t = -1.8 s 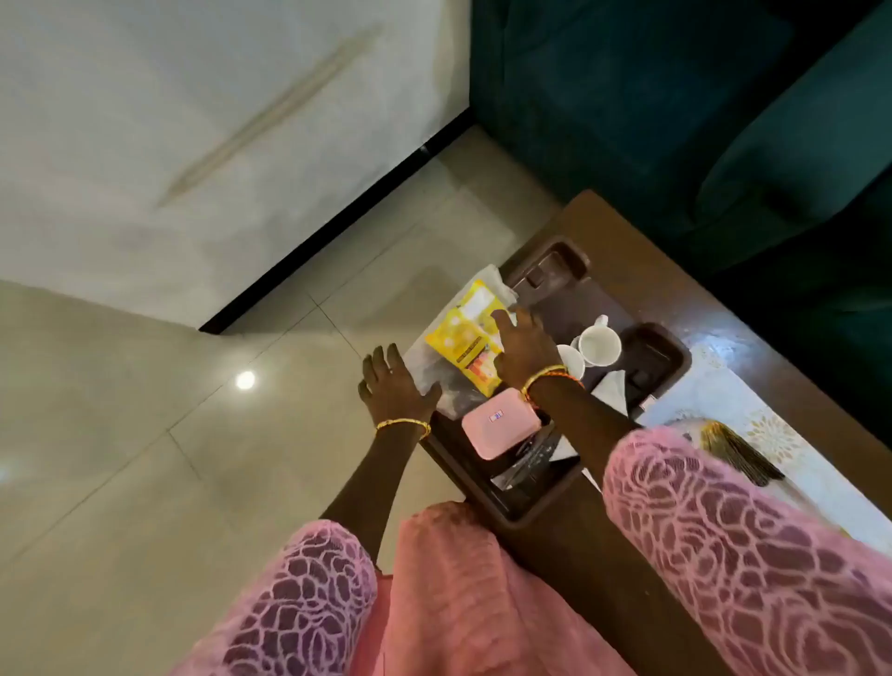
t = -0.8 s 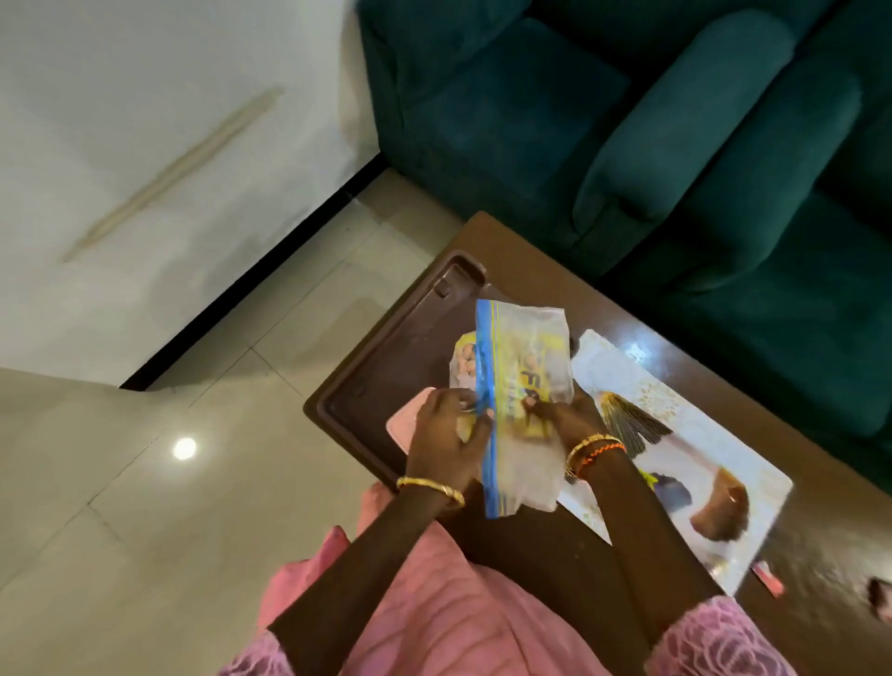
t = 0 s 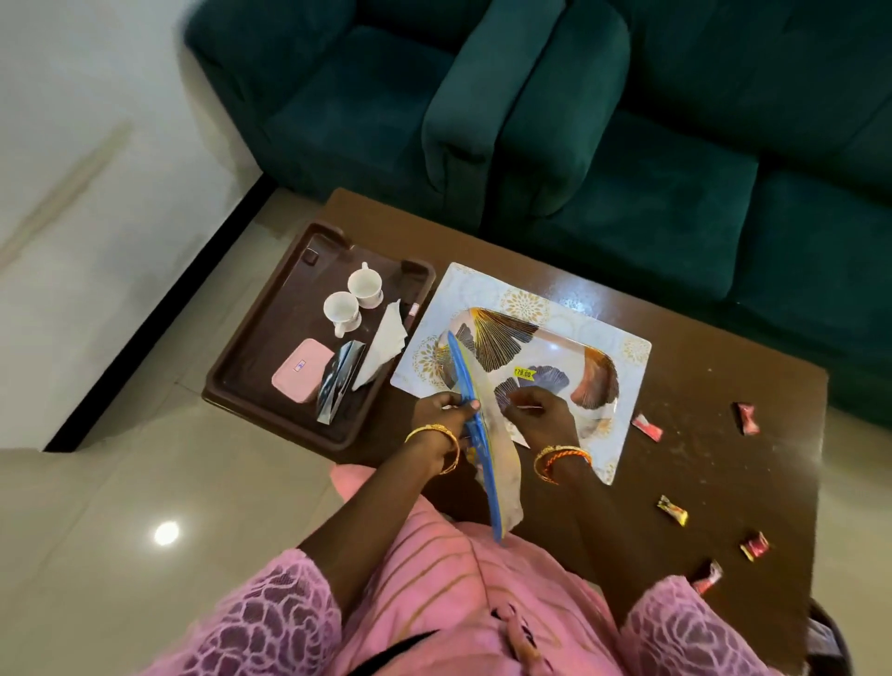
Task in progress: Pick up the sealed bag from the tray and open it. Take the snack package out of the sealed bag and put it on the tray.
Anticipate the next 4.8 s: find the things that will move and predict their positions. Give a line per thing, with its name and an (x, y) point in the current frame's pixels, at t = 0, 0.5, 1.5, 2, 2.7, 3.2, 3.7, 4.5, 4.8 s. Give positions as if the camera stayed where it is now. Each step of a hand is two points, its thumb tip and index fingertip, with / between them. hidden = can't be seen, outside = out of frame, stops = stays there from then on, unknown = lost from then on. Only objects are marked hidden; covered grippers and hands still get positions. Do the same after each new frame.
clear zip bag with blue seal: (488, 432) (505, 438) (500, 449) (491, 440) (510, 441) (544, 430) (555, 429) (544, 443) (529, 443)
yellow ZOFF snack packet: (472, 393) (506, 437) (491, 428) (484, 423) (623, 375) (602, 365) stops
yellow ZOFF snack packet: hidden hidden hidden hidden (508, 438) (532, 426) (542, 420) (504, 427) (496, 428)
left hand: (477, 407)/(473, 406) (483, 414)/(480, 416) (444, 424)/(438, 431) (431, 426)/(425, 428) (461, 411)/(453, 412) (479, 399)/(470, 394) (490, 402)/(481, 399) (473, 429)/(468, 425) (462, 434)/(455, 427)
right hand: (505, 410)/(508, 401) (534, 417)/(533, 411) unknown

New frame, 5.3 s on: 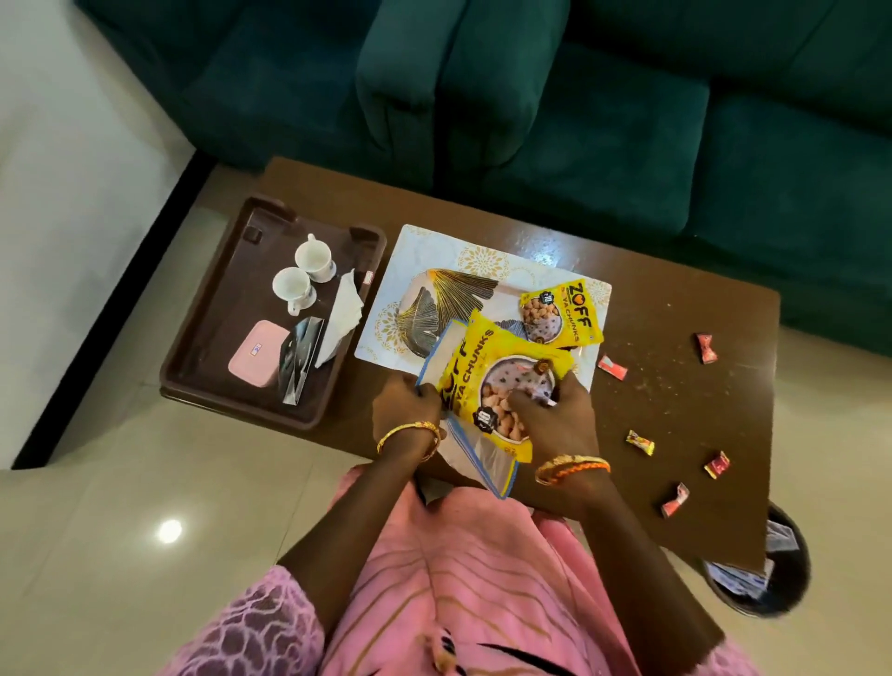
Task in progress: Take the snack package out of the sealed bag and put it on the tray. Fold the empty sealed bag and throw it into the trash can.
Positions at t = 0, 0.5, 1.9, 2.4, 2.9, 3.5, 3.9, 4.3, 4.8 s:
clear zip bag with blue seal: (460, 425) (407, 363) (475, 385) (478, 378) (465, 363) (464, 364) (442, 411) (430, 411) (441, 391)
yellow ZOFF snack packet: (506, 386) (487, 388) hidden (555, 362) stops
left hand: (423, 385)/(426, 390) (413, 387)/(418, 394) (430, 374)/(440, 391) (431, 376)/(441, 388) (415, 360)/(428, 370) (408, 329)/(393, 313) (368, 368)/(381, 367) (335, 384)/(367, 370) (427, 357)/(432, 358)
right hand: (520, 395)/(534, 369) (499, 422)/(508, 404) unknown

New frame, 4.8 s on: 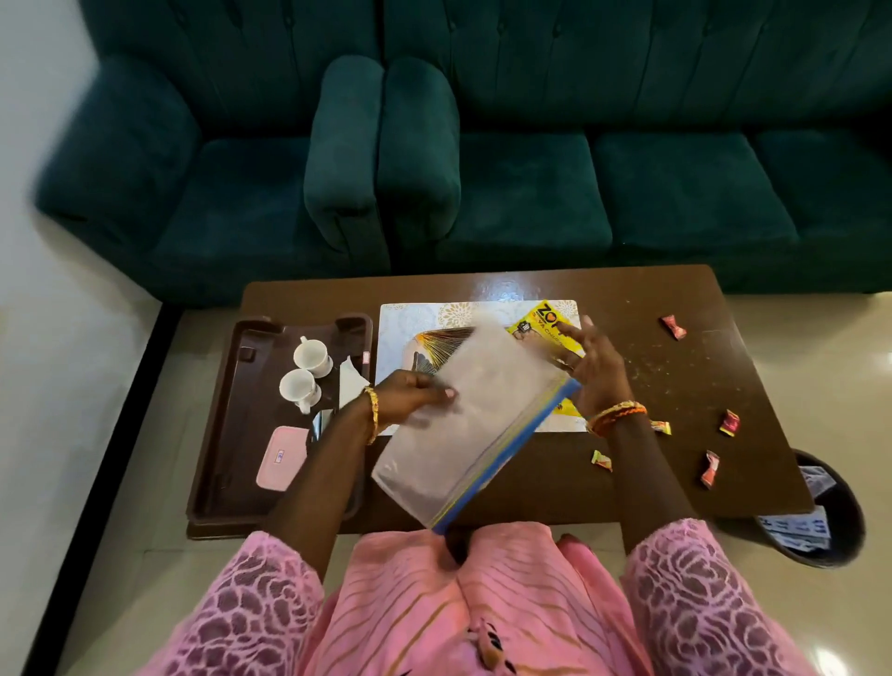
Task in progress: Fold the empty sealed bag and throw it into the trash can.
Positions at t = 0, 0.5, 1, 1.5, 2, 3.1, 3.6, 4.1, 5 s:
clear zip bag with blue seal: (474, 422) (462, 424) (461, 402) (480, 423) (488, 450) (829, 467) (859, 514) (785, 502) (810, 516)
left hand: (452, 396)/(455, 397) (436, 406)/(441, 402) (452, 406)/(454, 390) (439, 422)/(451, 406) (468, 450)/(467, 428) (816, 449)/(800, 429) (828, 487)/(840, 481) (781, 508)/(763, 496) (729, 454)/(734, 419)
right hand: (554, 334)/(541, 331) (489, 394)/(490, 387) (485, 386)/(485, 370) (508, 406)/(499, 397) (538, 439)/(526, 438) (858, 502)/(861, 479) (871, 537)/(891, 547) (807, 528)/(809, 520) (795, 471)/(799, 466)

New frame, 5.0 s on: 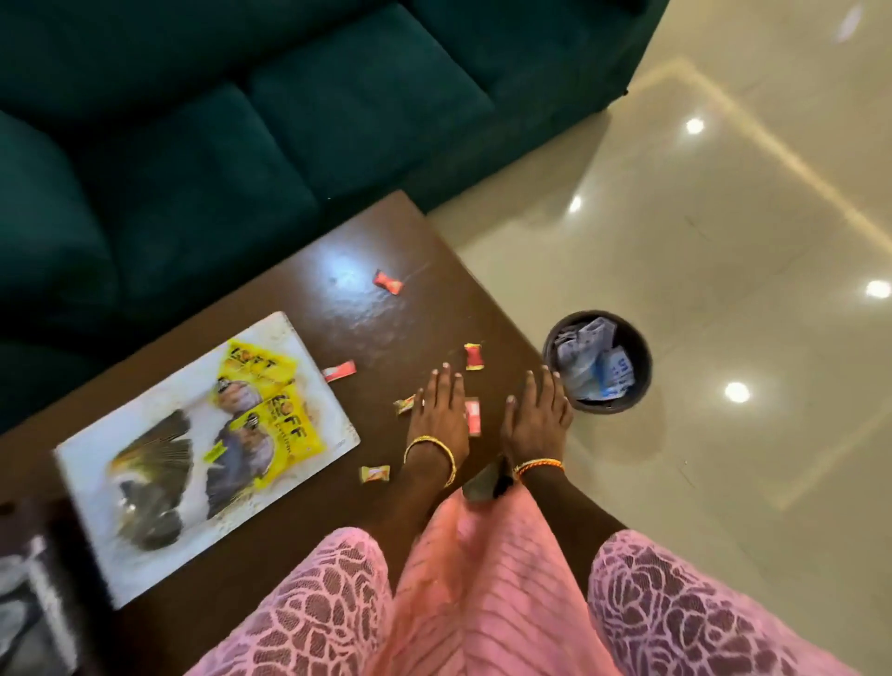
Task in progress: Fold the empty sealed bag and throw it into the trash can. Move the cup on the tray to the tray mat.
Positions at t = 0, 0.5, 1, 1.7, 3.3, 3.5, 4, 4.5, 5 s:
small white cup: outside outside outside outside (134, 545) (131, 540) (143, 517) (157, 438) (211, 421)
small white cup: outside outside outside outside (208, 466) (219, 470) (204, 471) (169, 474) (241, 462)
left hand: (452, 419)/(446, 376) (265, 558)/(242, 516) (116, 633)/(74, 619) outside (129, 569)/(141, 575) (126, 561)/(135, 565) (131, 536)/(146, 537) (115, 442)/(126, 449) (223, 489)/(230, 479)
right hand: (503, 407)/(518, 388) (308, 535)/(321, 489) (125, 587)/(126, 546) outside (212, 450)/(205, 459) (211, 458)/(216, 468) (199, 443)/(188, 440) (160, 421)/(153, 413) (215, 416)/(231, 416)

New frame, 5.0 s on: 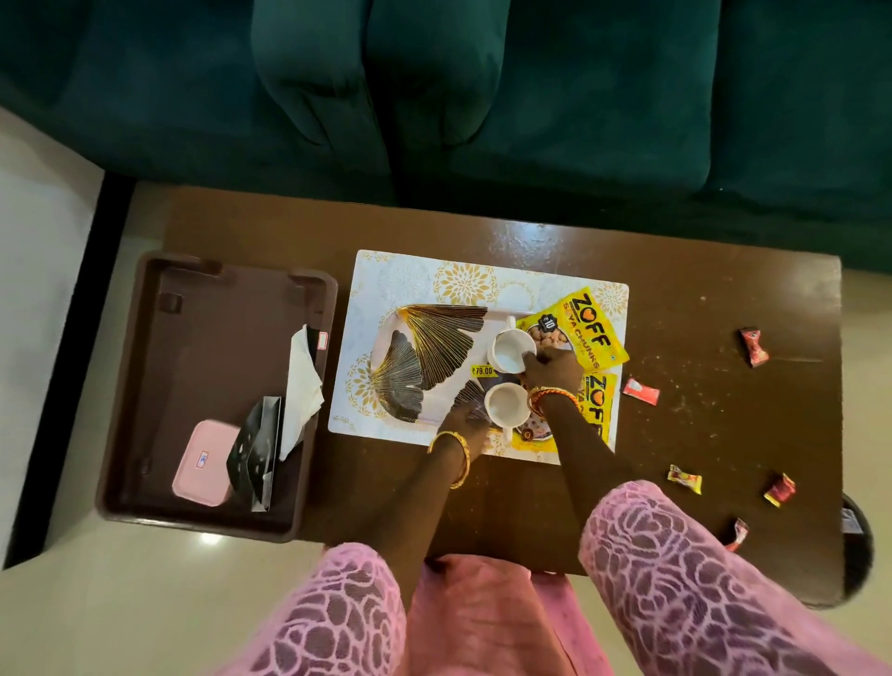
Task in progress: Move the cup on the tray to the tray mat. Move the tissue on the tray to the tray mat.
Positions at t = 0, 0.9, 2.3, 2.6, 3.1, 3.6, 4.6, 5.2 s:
white folded tissue: (301, 390) (301, 390) (303, 383) (292, 385) (268, 439) (229, 449) (259, 417) (276, 423)
shiny metal napkin holder: (255, 453) (255, 453) (263, 444) (264, 447) (271, 453) (260, 457) (262, 442) (272, 440)
left hand: (488, 425)/(484, 410) (505, 419)/(492, 404) (227, 498)/(224, 477) (222, 496)/(224, 478) (222, 503)/(240, 474) (189, 462)/(236, 462) (249, 451)/(247, 462) (238, 462)/(234, 450)
right hand: (530, 355)/(532, 361) (530, 353)/(537, 367) (300, 399)/(331, 386) (275, 389)/(302, 380) (249, 444)/(285, 415) (210, 462)/(223, 463) (251, 481)/(260, 467) (289, 453)/(254, 407)

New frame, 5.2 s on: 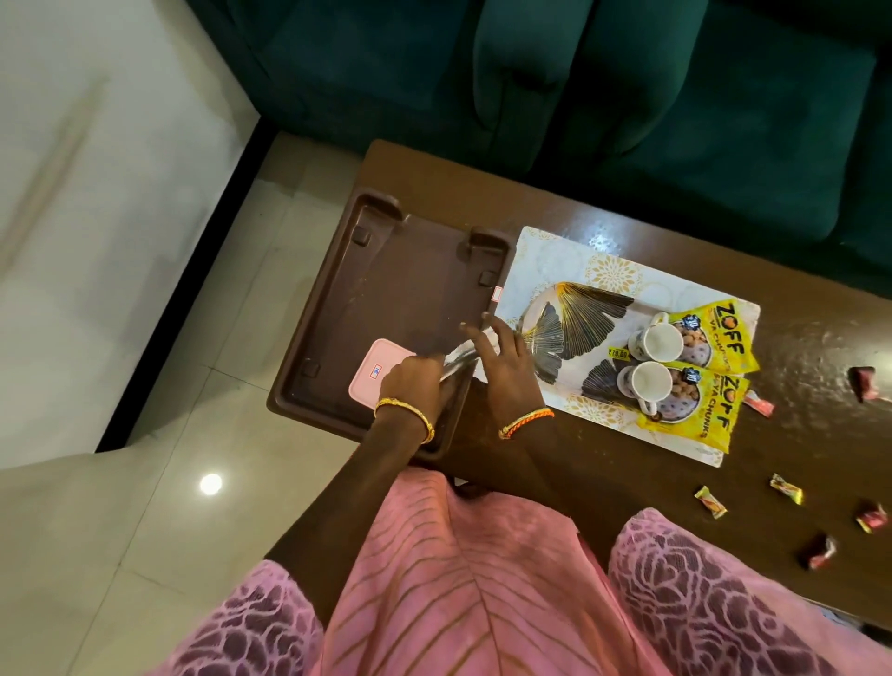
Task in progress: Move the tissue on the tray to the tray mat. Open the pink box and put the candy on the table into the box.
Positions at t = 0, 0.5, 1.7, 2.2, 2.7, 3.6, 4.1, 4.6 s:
white folded tissue: (467, 351) (577, 308) (596, 302) (608, 302) stops
shiny metal napkin holder: (457, 365) (571, 309) (598, 301) stops
small clear plastic box: (381, 374) (381, 374) (381, 374) (381, 374) (386, 376) (565, 458) (694, 535) (689, 503)
pink box lid: (379, 372) (379, 372) (379, 372) (379, 372) (386, 374) (575, 463) (709, 539) (777, 532)
left hand: (454, 370)/(441, 362) (568, 323)/(561, 283) (590, 344)/(584, 301) (446, 375)/(434, 364) (363, 381)/(355, 374) (569, 415)/(587, 454) (689, 481)/(718, 527) (681, 455)/(705, 494)
right hand: (485, 376)/(466, 330) (597, 326)/(597, 304) (641, 319)/(654, 288) (536, 352)/(530, 355) (418, 364)/(421, 357) (615, 469)/(617, 460) (727, 539)/(761, 542) (794, 558)/(816, 561)

